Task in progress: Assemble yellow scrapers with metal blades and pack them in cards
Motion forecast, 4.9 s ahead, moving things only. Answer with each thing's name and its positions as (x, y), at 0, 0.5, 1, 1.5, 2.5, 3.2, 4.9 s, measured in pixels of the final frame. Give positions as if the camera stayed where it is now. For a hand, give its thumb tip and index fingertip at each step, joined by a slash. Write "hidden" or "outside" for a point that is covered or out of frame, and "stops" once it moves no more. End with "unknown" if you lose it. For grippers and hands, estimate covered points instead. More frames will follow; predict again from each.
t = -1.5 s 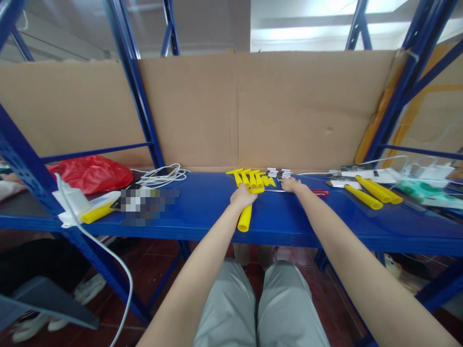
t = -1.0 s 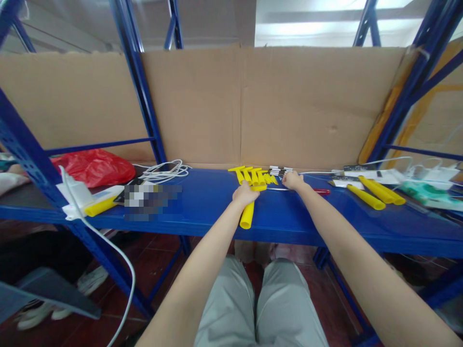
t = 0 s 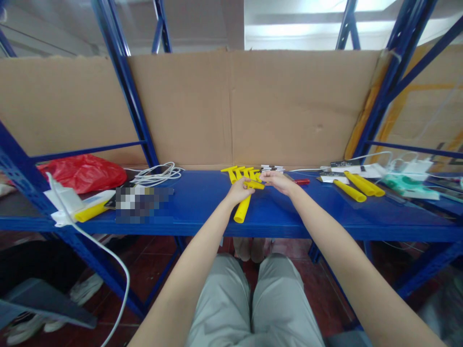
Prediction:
yellow T-shaped scraper handle: (245, 201) (245, 202) (244, 203) (244, 202) (246, 203) (258, 192) (242, 200)
left hand: (253, 191)/(251, 181) (254, 190)/(253, 181) (255, 192)/(254, 183) (254, 192)/(255, 183) (255, 191)/(261, 184) (258, 196)/(263, 191) (252, 188)/(253, 184)
right hand: (260, 180)/(261, 179) (260, 185)/(260, 186) (261, 185)/(260, 188) (261, 185)/(260, 187) (260, 184)/(258, 183) (263, 188)/(258, 184) (281, 182)/(277, 178)

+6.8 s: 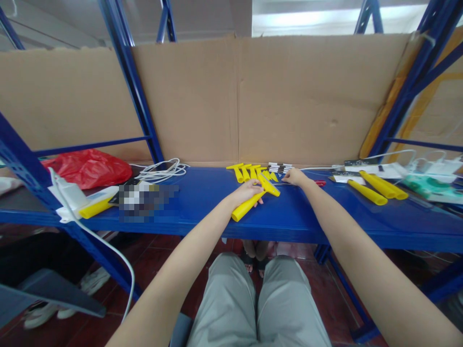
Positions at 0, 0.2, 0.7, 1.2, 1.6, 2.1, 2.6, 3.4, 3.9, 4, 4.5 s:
right hand: (282, 179)/(283, 180) (282, 179)/(282, 180) (282, 179)/(280, 181) (287, 177)/(284, 179) (275, 172)/(274, 174) (263, 177)/(265, 178) (262, 182)/(264, 180) (263, 184)/(265, 178) (263, 184)/(265, 177) (262, 184)/(264, 178) (296, 178)/(297, 179)

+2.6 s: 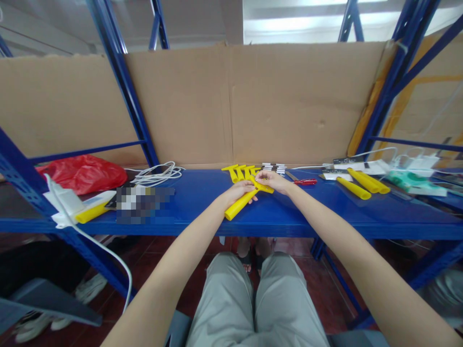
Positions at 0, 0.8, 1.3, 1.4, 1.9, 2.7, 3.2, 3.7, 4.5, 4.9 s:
left hand: (255, 188)/(258, 186) (256, 190)/(257, 188) (257, 190)/(257, 189) (257, 190)/(257, 189) (255, 191)/(258, 188) (258, 190)/(258, 190) (257, 190)/(258, 189) (256, 191)/(258, 189) (255, 188)/(256, 184) (249, 186)/(250, 178)
right hand: (255, 181)/(257, 180) (256, 184)/(258, 178) (256, 184)/(258, 177) (256, 184)/(258, 178) (289, 177)/(290, 178) (294, 184)/(294, 185) (297, 179)/(298, 179) (290, 179)/(290, 178) (290, 180)/(291, 181) (290, 182)/(292, 184)

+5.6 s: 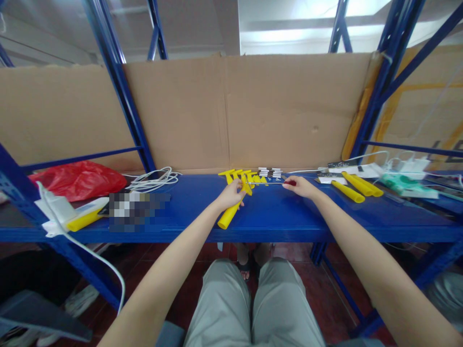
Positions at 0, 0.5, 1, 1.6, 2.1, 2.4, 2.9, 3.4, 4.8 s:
left hand: (245, 192)/(246, 184) (247, 191)/(248, 185) (247, 192)/(248, 185) (247, 192)/(248, 185) (239, 192)/(239, 185) (236, 192)/(236, 184) stops

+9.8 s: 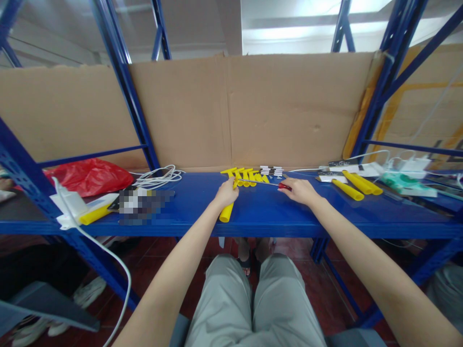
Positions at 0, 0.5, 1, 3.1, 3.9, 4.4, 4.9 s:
yellow T-shaped scraper handle: (229, 203) (229, 203) (228, 204) (235, 205) (238, 204) hidden hidden
red-handled screwdriver: (276, 185) (275, 185) (275, 185) (280, 187) (289, 188) stops
left hand: (236, 188)/(236, 178) (235, 187)/(235, 178) (236, 188)/(236, 179) (242, 192)/(245, 183) (244, 194)/(247, 185) unknown
right hand: (279, 187)/(280, 186) (278, 189)/(278, 186) (280, 187)/(279, 186) (287, 190)/(286, 188) (297, 188)/(294, 187) (297, 186)/(296, 186) (296, 185)/(296, 183)

